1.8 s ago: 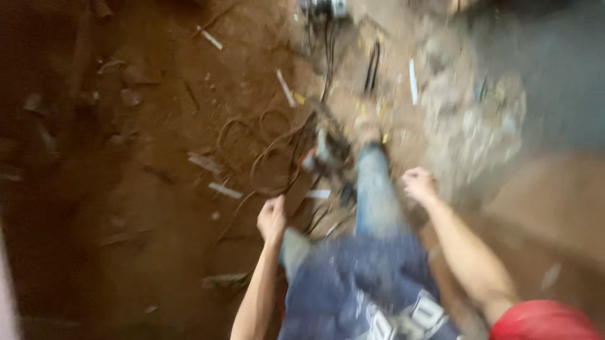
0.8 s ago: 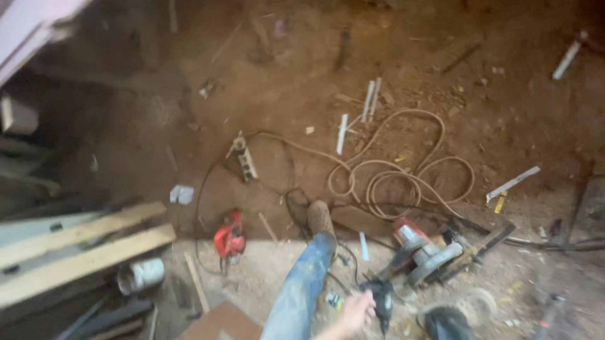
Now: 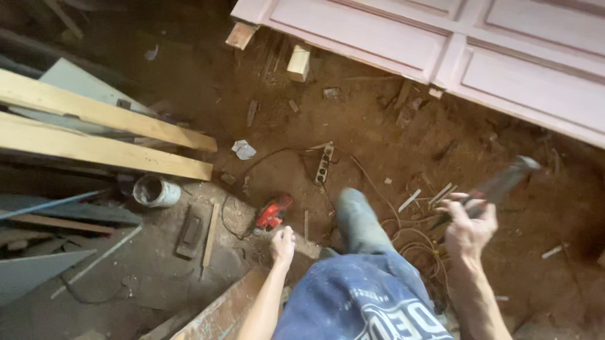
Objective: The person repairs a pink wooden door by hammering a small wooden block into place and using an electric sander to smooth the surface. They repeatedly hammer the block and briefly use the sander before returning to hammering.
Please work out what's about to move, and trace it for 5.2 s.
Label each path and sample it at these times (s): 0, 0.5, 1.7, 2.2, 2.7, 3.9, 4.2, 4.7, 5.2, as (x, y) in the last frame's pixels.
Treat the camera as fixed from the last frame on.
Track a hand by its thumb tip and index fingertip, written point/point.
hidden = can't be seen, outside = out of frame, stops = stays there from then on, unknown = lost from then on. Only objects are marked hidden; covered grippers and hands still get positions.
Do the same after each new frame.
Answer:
long black pincers with orange marks: (485, 193) (329, 52) outside outside outside outside outside outside outside
left hand: (289, 225)/(294, 235) (209, 134)/(228, 140) outside outside outside outside outside outside outside
right hand: (452, 201)/(465, 196) (320, 74)/(320, 62) outside outside outside outside outside outside outside

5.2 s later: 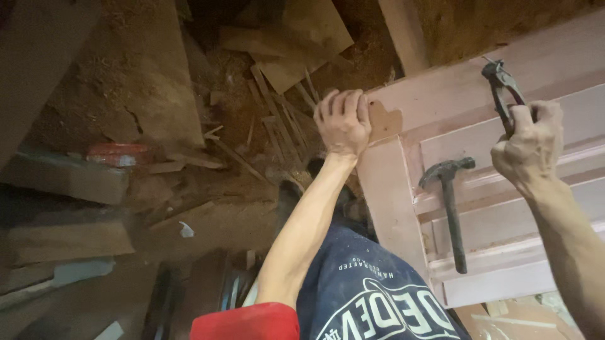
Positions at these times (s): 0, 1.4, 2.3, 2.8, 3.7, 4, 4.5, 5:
long black pincers with orange marks: (510, 102) outside outside outside outside hidden hidden hidden
small metal nail: (490, 60) (553, 68) (553, 68) hidden hidden hidden hidden hidden
left hand: (368, 99)/(361, 93) (393, 56)/(384, 61) (360, 80)/(360, 81) (340, 168)/(336, 173) (483, 323)/(476, 319) (459, 291)/(453, 286) (453, 246)/(446, 242) (466, 252)/(462, 248)
right hand: (514, 136)/(514, 125) (408, 150)/(416, 144) (423, 158)/(434, 154) (420, 248)/(426, 248) (391, 320)/(393, 317) (421, 334)/(422, 332) (433, 296)/(433, 294) (483, 244)/(480, 247)

